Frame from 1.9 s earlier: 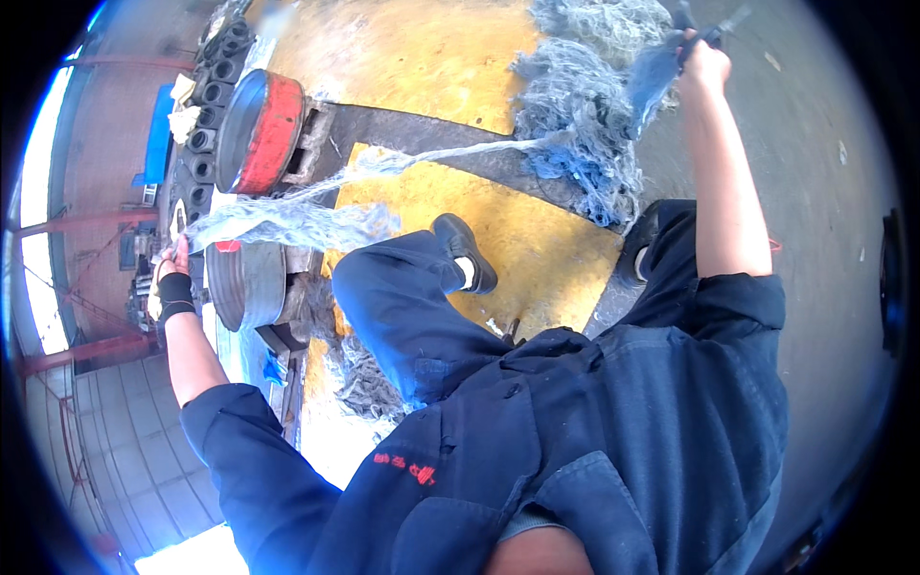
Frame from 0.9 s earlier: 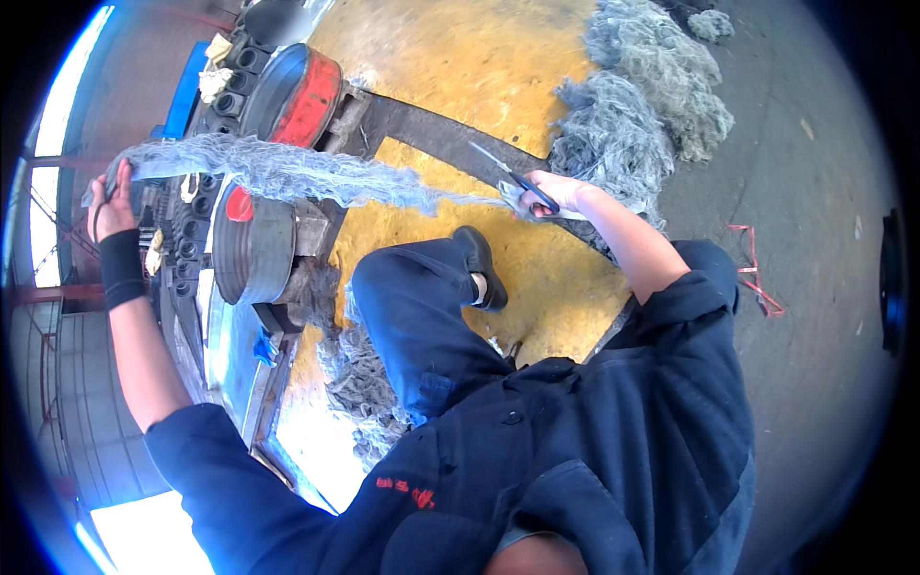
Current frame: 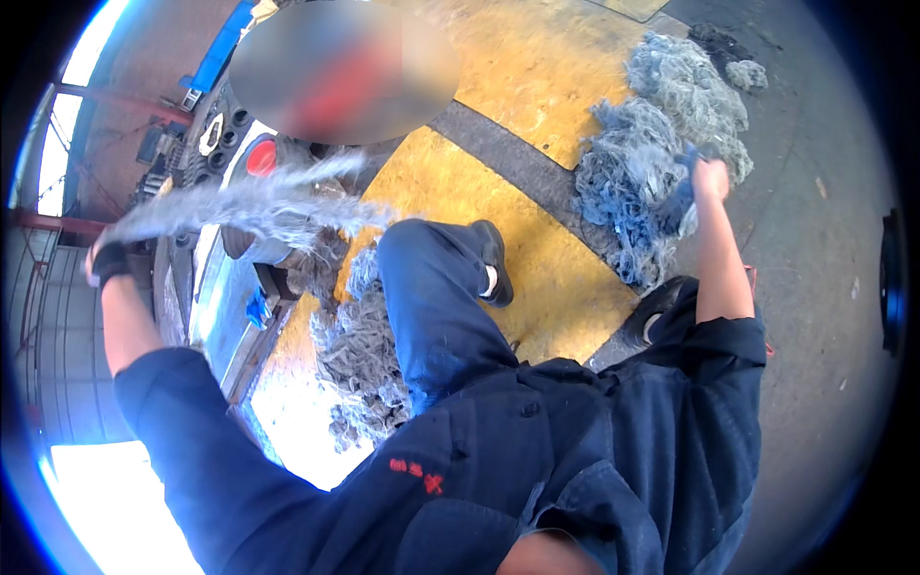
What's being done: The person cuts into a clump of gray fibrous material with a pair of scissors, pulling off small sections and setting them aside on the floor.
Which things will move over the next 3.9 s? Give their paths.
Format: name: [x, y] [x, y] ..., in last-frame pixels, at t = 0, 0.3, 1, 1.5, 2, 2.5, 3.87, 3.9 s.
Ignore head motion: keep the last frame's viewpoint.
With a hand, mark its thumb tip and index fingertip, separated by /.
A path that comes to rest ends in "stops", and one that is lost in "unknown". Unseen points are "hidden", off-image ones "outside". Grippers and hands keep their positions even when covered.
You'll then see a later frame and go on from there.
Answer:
black-handled scissors: [693, 162] [740, 148] [685, 116] [665, 117] [696, 116] [634, 74] [690, 92] [704, 99]
large gray-blue fiber clump: [632, 187] [635, 189] [637, 198] [665, 214] [671, 183] [677, 164] [645, 158] [648, 162]
long gray fiber strip: [252, 206] [224, 279] hidden hidden hidden hidden hidden hidden
left hand: [93, 259]/[95, 255] [91, 311]/[92, 311] [231, 289]/[229, 294] [652, 181]/[645, 134] outside unknown
right hand: [698, 157]/[703, 168] [731, 150]/[729, 158] [681, 142]/[697, 140] [652, 144]/[660, 133] [692, 124]/[703, 131] [630, 98]/[643, 94] [680, 116]/[695, 118] [691, 118]/[705, 122]

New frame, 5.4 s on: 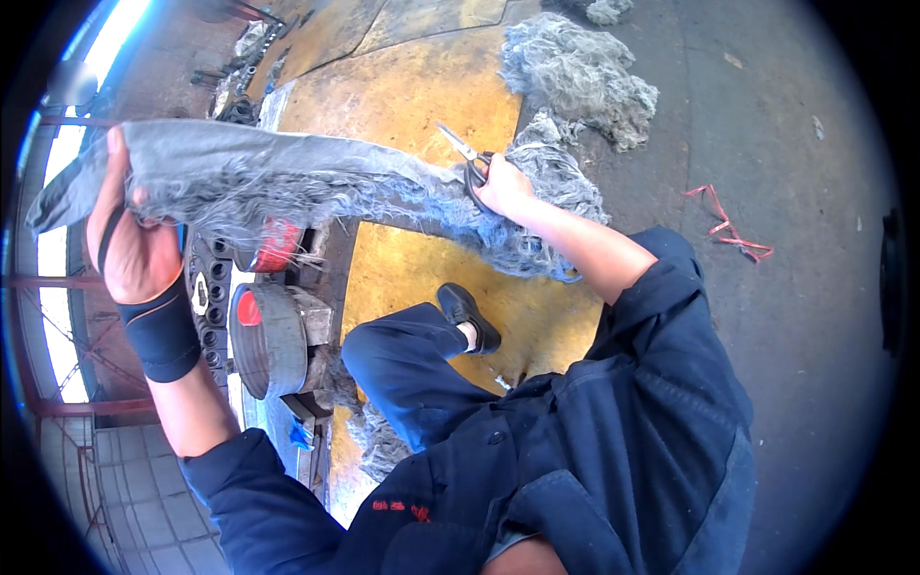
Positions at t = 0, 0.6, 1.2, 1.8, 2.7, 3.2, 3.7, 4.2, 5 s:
black-handled scissors: [471, 158] [584, 109] [419, 170] [531, 59] [480, 116] [465, 115] [480, 113] [473, 141] [464, 216]
large gray-blue fiber clump: [510, 216] [528, 208] [526, 232] [529, 197] [486, 210] [490, 210] [488, 211] [485, 217] [497, 192]
left hand: [116, 147]/[127, 127] [99, 215]/[109, 211] [96, 147]/[107, 136] [257, 194]/[260, 190] [466, 211]/[453, 184] [385, 175]/[384, 163] [422, 193]/[427, 187] [423, 194]/[432, 191] [413, 191]/[419, 191]
right hand: [472, 188]/[491, 172] [584, 132]/[595, 126] [419, 204]/[426, 179] [502, 77]/[511, 68] [467, 134]/[474, 127] [463, 132]/[472, 114] [474, 127]/[488, 118] [453, 147]/[481, 163] [446, 217]/[480, 249]

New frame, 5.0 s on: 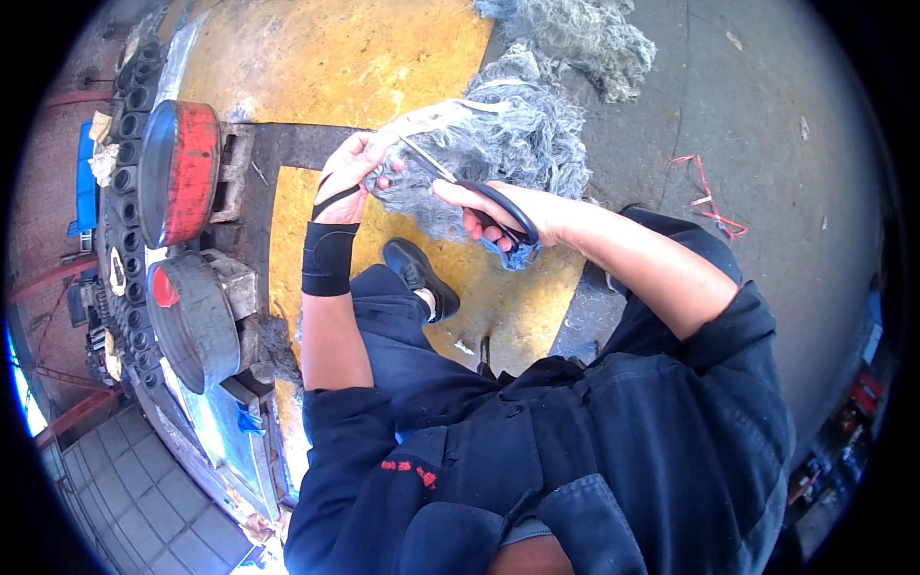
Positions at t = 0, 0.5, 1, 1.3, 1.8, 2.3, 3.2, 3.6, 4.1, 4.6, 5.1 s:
black-handled scissors: [463, 185] [451, 176] [454, 170] [450, 166] [465, 111] [582, 58] [729, 98] [729, 88] [528, 67] [412, 173] [495, 106]
large gray-blue fiber clump: [503, 151] [507, 144] [514, 139] [515, 139] [509, 192] [538, 186] [530, 157] [528, 165] [554, 212] [551, 183] [598, 274]
frayed gray fiber section: hidden hidden hidden hidden hidden hidden [257, 165] [230, 254] [204, 244] [202, 311] [354, 237]
left hand: [379, 143]/[386, 142] [398, 149]/[406, 150] [405, 152]/[416, 153] [404, 154]/[424, 148] [426, 158]/[438, 157] [359, 159]/[363, 151] [124, 254]/[119, 255] [104, 344]/[106, 347] [46, 342]/[47, 328] unknown
right hand: [439, 188]/[481, 230] [430, 179]/[474, 220] [434, 169]/[475, 210] [435, 175]/[476, 213] [460, 159]/[486, 135] [581, 53]/[580, 57] [725, 87]/[720, 91] [725, 80]/[723, 85] [532, 92]/[538, 91] [418, 198]/[418, 186] [499, 145]/[494, 133]

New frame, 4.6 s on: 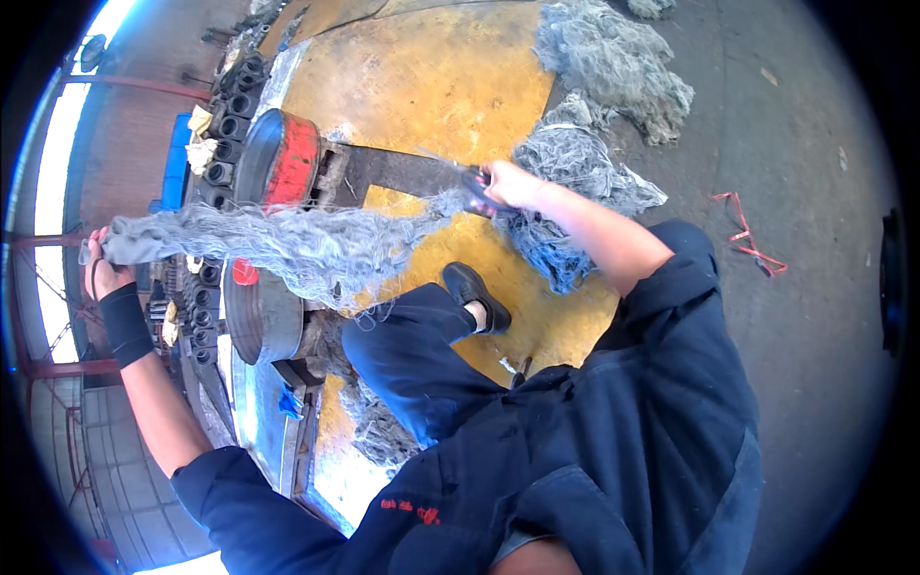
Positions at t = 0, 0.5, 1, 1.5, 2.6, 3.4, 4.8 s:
black-handled scissors: [471, 183] [515, 123] [509, 138] [538, 132] [505, 205] [526, 242] [568, 167]
large gray-blue fiber clump: [568, 187] [570, 222] [567, 201] stops
frayed gray fiber section: [295, 244] [421, 217] [510, 243] [406, 224] [396, 231] [383, 238] [324, 447]
left hand: [94, 239]/[100, 228] [340, 183]/[331, 172] [491, 185]/[486, 198] [382, 183]/[361, 200] [346, 176]/[325, 201] [306, 186]/[296, 213] [294, 439]/[292, 437]
right hand: [475, 202]/[476, 194] [517, 148]/[517, 143] [511, 165]/[519, 165] [510, 135]/[538, 145] [479, 196]/[499, 255] [516, 203]/[516, 255] [548, 138]/[553, 167]

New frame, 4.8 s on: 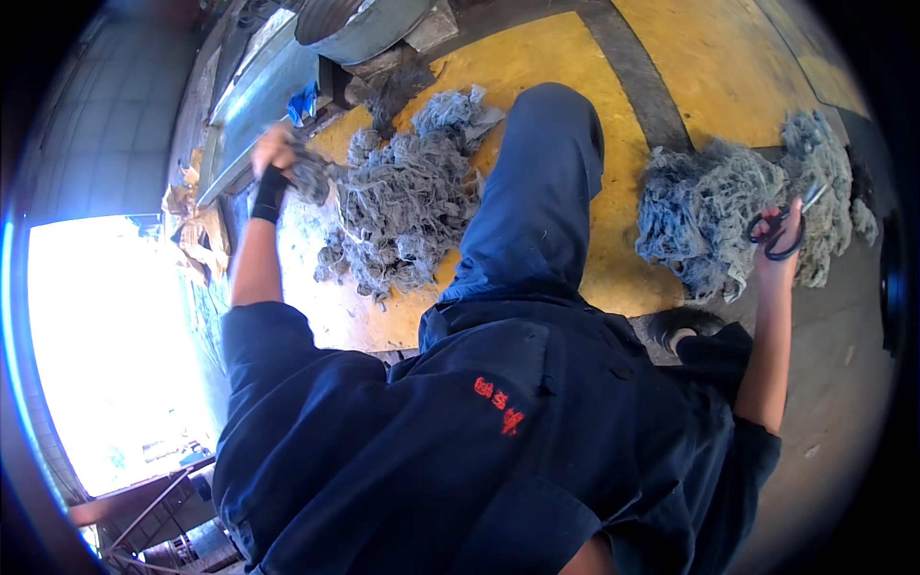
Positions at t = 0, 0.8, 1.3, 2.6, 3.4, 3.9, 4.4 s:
black-handled scissors: [783, 226] [842, 294] [848, 317] [812, 192] [805, 208] [807, 226] [832, 247]
small gray-blue fiber tuft: hidden hidden hidden outside outside [375, 223] hidden
left hand: [285, 140]/[285, 136] [687, 129]/[690, 124] [715, 274]/[728, 274] unknown
right hand: [798, 200]/[776, 210] [854, 263]/[848, 271] [866, 295]/[849, 290] [801, 186]/[802, 207] [796, 196]/[794, 215] [793, 209]/[791, 217] [837, 223]/[818, 229]

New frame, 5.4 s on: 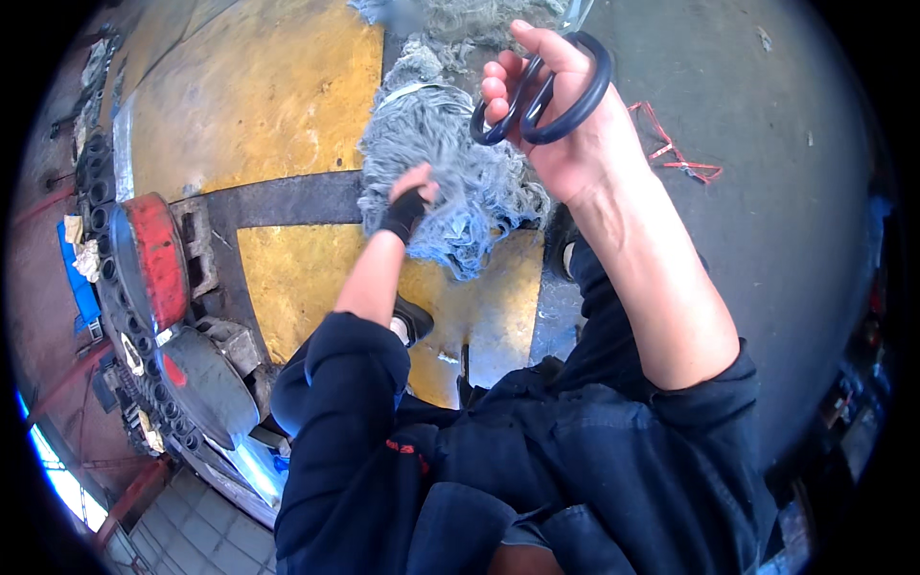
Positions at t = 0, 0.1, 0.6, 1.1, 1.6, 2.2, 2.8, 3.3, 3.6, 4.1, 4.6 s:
black-handled scissors: [546, 83] [566, 87] [535, 88] [497, 106] [395, 98] [278, 213] [295, 156] [309, 171] [357, 175] [340, 162] [323, 137]
large gray-blue fiber clump: [446, 172] [454, 168] [446, 181] [436, 197] [361, 243] [367, 283] [371, 263] [378, 268] [301, 280] [289, 298] [379, 287]
left hand: [434, 186]/[425, 161] [449, 202]/[447, 185] [435, 268]/[413, 255] [397, 232]/[384, 223] [183, 257]/[185, 232] [145, 276]/[157, 244] [315, 303]/[293, 230] [327, 267]/[304, 214] [195, 324]/[178, 274] [141, 411]/[144, 301] [290, 332]/[270, 240]
right hand: [521, 30]/[508, 59] [542, 33]/[527, 60] [525, 30]/[517, 58] [473, 43]/[465, 72] [355, 122]/[395, 127] [278, 310]/[292, 219] [313, 215]/[306, 212] [304, 251]/[334, 183] [341, 251]/[358, 194] [327, 210]/[336, 201] [303, 193]/[303, 186]

